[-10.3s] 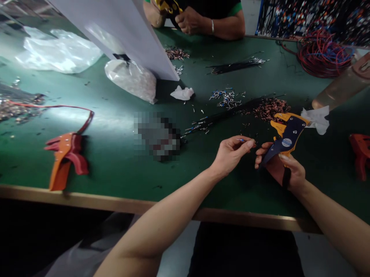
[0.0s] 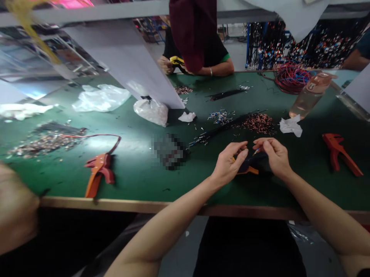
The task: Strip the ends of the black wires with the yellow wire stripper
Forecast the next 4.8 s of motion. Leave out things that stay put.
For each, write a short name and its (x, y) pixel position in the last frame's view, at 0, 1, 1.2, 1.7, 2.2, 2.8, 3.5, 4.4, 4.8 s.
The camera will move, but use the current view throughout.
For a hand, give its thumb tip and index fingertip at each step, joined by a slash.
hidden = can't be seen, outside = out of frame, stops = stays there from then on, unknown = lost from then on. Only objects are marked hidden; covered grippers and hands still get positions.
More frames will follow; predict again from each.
yellow and navy wire stripper: (249, 165) (248, 171) (247, 171) (259, 138) (248, 146) (241, 140) (234, 137) stops
short black wire with blue tip: (257, 149) hidden hidden hidden hidden hidden hidden (243, 168) (242, 176)
left hand: (248, 152)/(250, 149) (258, 185)/(253, 178) (257, 184)/(255, 175) (259, 158)/(252, 137) (256, 155)/(255, 150) (244, 147)/(251, 146) (244, 158)/(238, 139) (243, 155)/(235, 145) (235, 152)/(233, 151)
right hand: (263, 141)/(257, 146) (254, 157)/(258, 165) (253, 159)/(257, 167) (269, 141)/(262, 145) (252, 158)/(245, 159) (246, 170)/(236, 168) (256, 145)/(254, 139) (243, 167)/(242, 174) (241, 175)/(241, 184)

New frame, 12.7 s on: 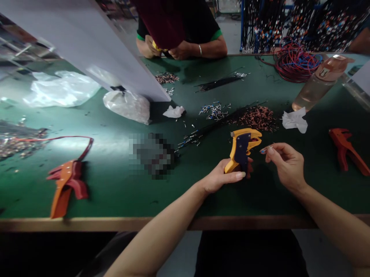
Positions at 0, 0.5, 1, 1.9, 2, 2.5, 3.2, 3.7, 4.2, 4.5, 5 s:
yellow and navy wire stripper: (240, 152) (242, 153) (238, 152) (236, 151) (235, 151) (235, 152) (239, 155) (241, 159) (240, 161) (239, 155) (227, 144)
short black wire with blue tip: (264, 151) (259, 156) (256, 157) (255, 157) (255, 157) (254, 159) (268, 147) (265, 149) (266, 152) (265, 146) (258, 149)
left hand: (244, 176)/(252, 163) (246, 178)/(252, 167) (243, 174)/(250, 164) (246, 171)/(243, 169) (245, 171)/(242, 170) (248, 169)/(235, 177) (240, 180)/(251, 166) (242, 184)/(253, 172) (247, 184)/(247, 181) (247, 176)/(244, 176) (234, 171)/(244, 156)
right hand: (265, 148)/(265, 152) (261, 153)/(262, 156) (258, 155)/(259, 159) (258, 156)/(260, 161) (257, 156)/(259, 161) (257, 157)/(260, 162) (271, 146)/(273, 151) (267, 149)/(269, 151) (268, 149)/(271, 154) (268, 145)/(272, 150) (262, 149)/(265, 154)

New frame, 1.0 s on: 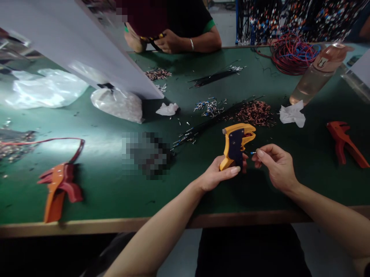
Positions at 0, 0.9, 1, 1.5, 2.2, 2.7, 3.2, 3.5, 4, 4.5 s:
yellow and navy wire stripper: (235, 148) (232, 148) (232, 148) (231, 149) (235, 152) (238, 156) (236, 158) (236, 152) (223, 141) (220, 138)
short black wire with blue tip: (253, 153) (252, 154) (252, 154) (251, 155) (265, 143) (262, 145) (263, 148) (262, 142) (255, 145) (257, 143)
left hand: (239, 171)/(248, 161) (243, 168)/(240, 166) (242, 168)/(239, 167) (245, 166)/(232, 174) (236, 177)/(248, 163) (239, 181)/(251, 169) (244, 181)/(245, 178) (244, 173)/(242, 173) (230, 169)/(241, 153) (229, 162)/(237, 148)
right hand: (255, 151)/(256, 156) (255, 153)/(257, 157) (254, 153)/(256, 157) (254, 154)/(257, 159) (268, 141)/(270, 146) (264, 145)/(266, 147) (265, 145)/(268, 150) (265, 141)/(269, 146) (259, 145)/(262, 150) (260, 142)/(264, 147)

